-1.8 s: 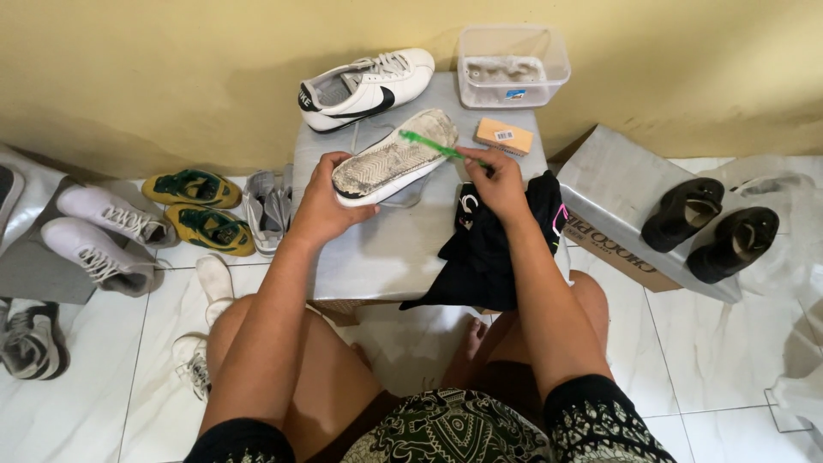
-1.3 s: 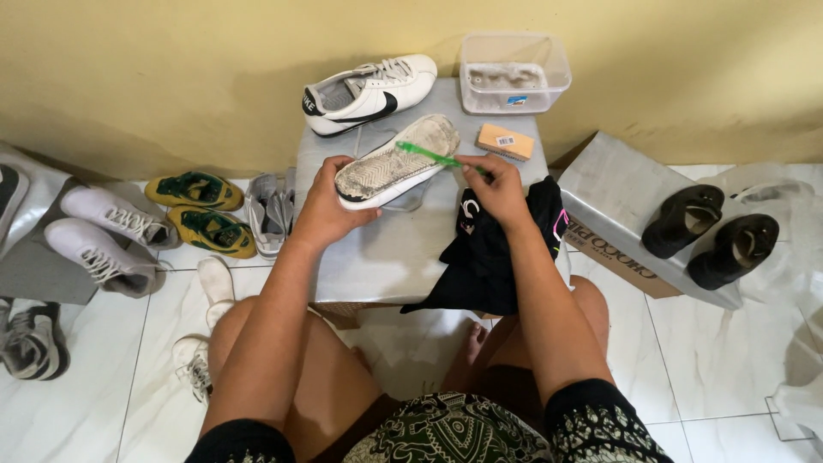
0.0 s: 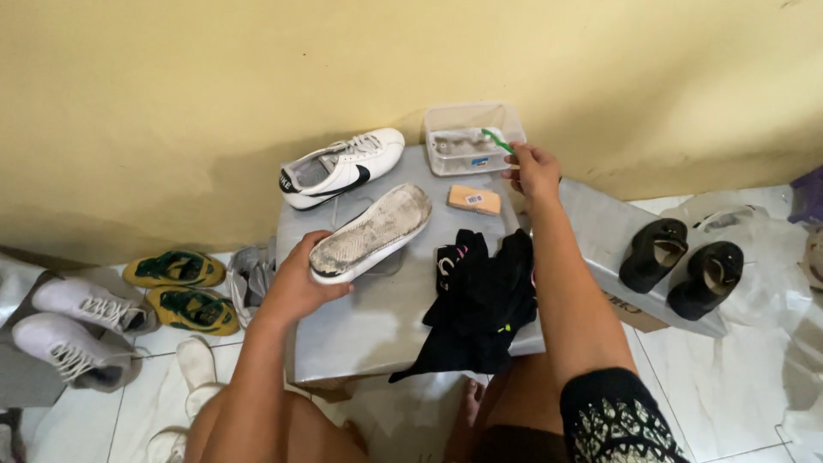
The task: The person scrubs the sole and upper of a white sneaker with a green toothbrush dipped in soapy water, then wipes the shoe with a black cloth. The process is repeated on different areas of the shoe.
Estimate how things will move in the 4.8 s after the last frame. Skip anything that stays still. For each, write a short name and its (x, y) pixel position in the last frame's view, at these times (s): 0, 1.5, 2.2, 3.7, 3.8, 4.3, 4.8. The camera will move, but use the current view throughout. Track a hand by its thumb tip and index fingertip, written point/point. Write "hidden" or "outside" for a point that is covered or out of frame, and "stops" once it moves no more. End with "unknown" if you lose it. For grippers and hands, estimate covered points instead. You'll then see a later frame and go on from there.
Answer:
white sneaker with black swoosh: (372, 233) (326, 272) (359, 257) (370, 248) stops
green toothbrush: (499, 141) (501, 140) (501, 140) (501, 140) (501, 140) (498, 144) (478, 150)
black cloth with neon print: (478, 302) (413, 251) (422, 262) (457, 307) (448, 304) stops
left hand: (356, 289)/(331, 234) (337, 303)/(332, 240) (339, 305)/(337, 237) stops
right hand: (516, 145)/(513, 145) (326, 269)/(329, 243) (388, 196)/(396, 189) (426, 256)/(428, 246) (455, 202)/(458, 199) (517, 142)/(515, 145) (499, 177)/(505, 171)

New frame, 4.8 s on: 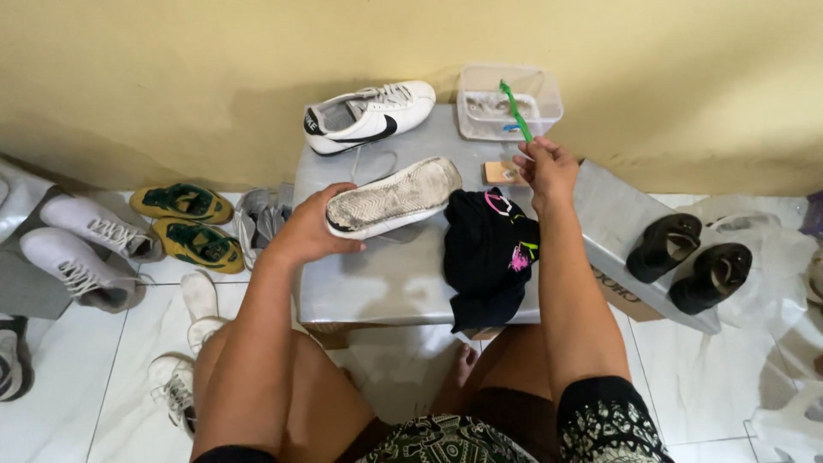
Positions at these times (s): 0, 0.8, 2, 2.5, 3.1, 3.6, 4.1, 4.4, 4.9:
white sneaker with black swoosh: (393, 198) (381, 191) (377, 190) (376, 191) (391, 196) stops
green toothbrush: (517, 113) (544, 106) (508, 125) (465, 155) (433, 183) (446, 177) (417, 187) (452, 175) (395, 197)
left hand: (368, 251)/(357, 187) (360, 228)/(332, 183) (351, 199)/(320, 187) (348, 199)/(321, 194) (363, 206)/(336, 199) (367, 211)/(337, 197) stops
right hand: (532, 145)/(539, 140) (522, 148)/(533, 142) (517, 159)/(516, 154) (490, 162)/(491, 175) (450, 181)/(463, 181) (463, 170)/(475, 175) (436, 181)/(446, 182) (470, 169)/(476, 174) (421, 192)/(422, 184)

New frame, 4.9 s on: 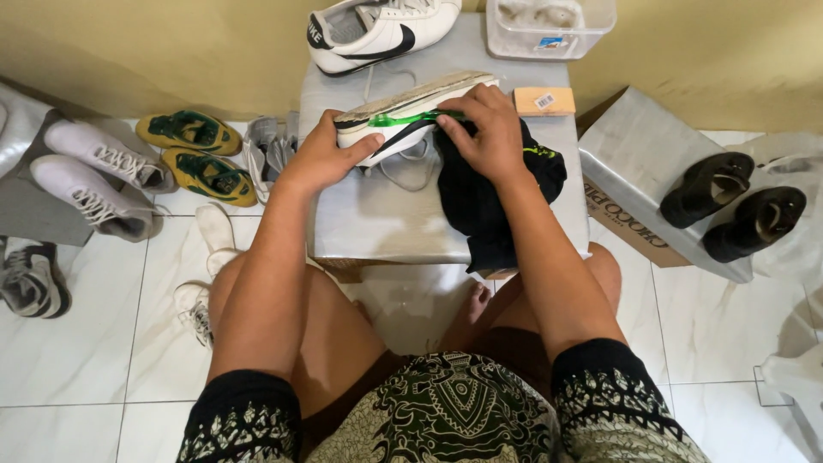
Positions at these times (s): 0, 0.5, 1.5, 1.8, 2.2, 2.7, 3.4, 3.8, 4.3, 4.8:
white sneaker with black swoosh: (411, 118) (410, 118) (391, 117) stops
green toothbrush: (410, 120) (458, 96) (490, 81) (471, 90) (487, 74) (494, 74) (462, 96) (476, 91) (457, 101) (471, 93)
left hand: (380, 136)/(350, 123) (378, 135)/(349, 121) (357, 132)/(330, 123) stops
right hand: (440, 116)/(442, 106) (482, 97)/(488, 100) (512, 91)/(518, 101) (494, 95)/(501, 97) (513, 88)/(513, 93) (517, 92)/(516, 92) (489, 99)/(494, 103) (499, 96)/(506, 98) (482, 104)/(491, 103) (494, 100)/(500, 99)

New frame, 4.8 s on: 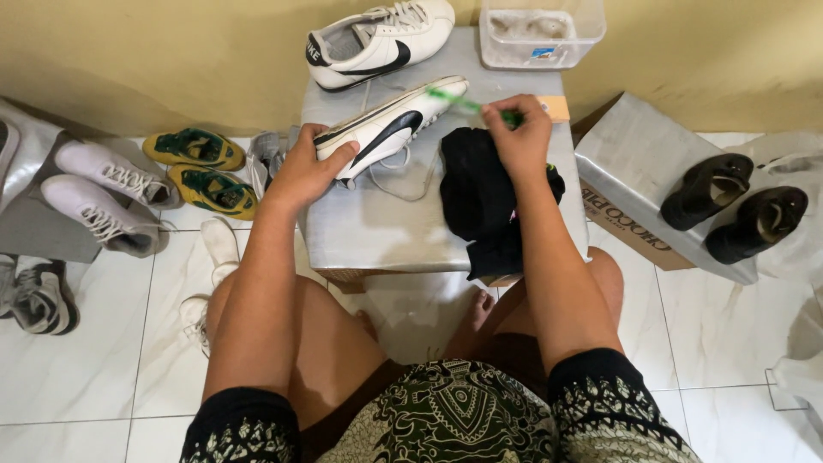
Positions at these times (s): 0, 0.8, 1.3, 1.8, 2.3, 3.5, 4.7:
white sneaker with black swoosh: (388, 125) (398, 115) (415, 107) stops
green toothbrush: (463, 103) (451, 102) (430, 136) (435, 124) (466, 89) (462, 96) (458, 93)
left hand: (357, 143)/(330, 134) (365, 135)/(344, 143) (383, 138)/(370, 148) stops
right hand: (485, 109)/(492, 108) (477, 105)/(484, 107) (450, 130)/(458, 130) (455, 121)/(465, 122) (489, 100)/(496, 110) (486, 106)/(493, 109) (482, 105)/(489, 110)

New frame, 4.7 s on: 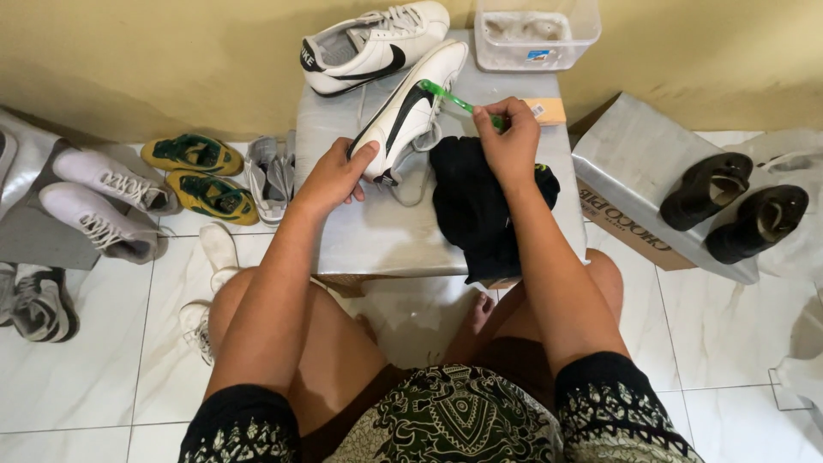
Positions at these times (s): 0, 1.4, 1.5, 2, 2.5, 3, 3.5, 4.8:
green toothbrush: (454, 99) (459, 98) (458, 105) (455, 98) (431, 122) (459, 114) (420, 149) (466, 102)
right hand: (478, 110)/(486, 115) (482, 111)/(489, 115) (481, 114)/(490, 118) (478, 111)/(484, 113) (451, 125)/(463, 124) (482, 120)/(493, 125) (439, 144)/(452, 138) (486, 112)/(500, 119)

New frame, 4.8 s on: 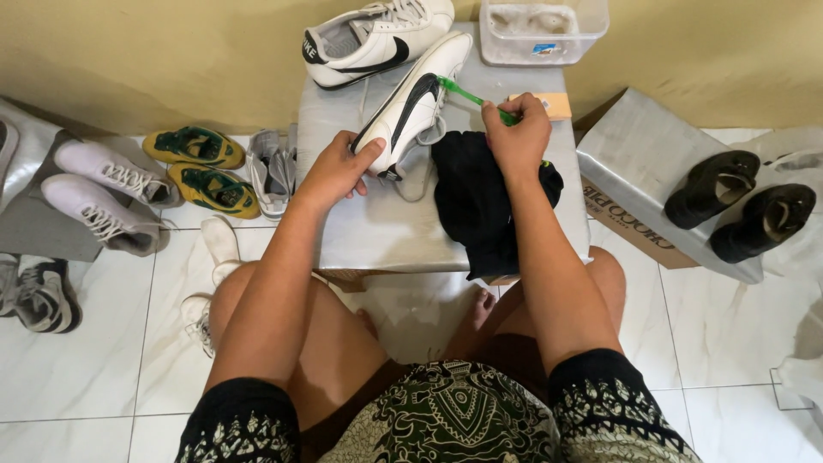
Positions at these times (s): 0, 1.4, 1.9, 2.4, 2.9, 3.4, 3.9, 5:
green toothbrush: (469, 95) (431, 133) (464, 95) (448, 113) (454, 97) (465, 104) (428, 134) (427, 134)
right hand: (490, 105)/(503, 112) (447, 132)/(463, 127) (482, 104)/(496, 111) (462, 117)/(480, 115) (473, 110)/(489, 114) (485, 115)/(496, 120) (444, 136)/(462, 128) (446, 133)/(463, 128)

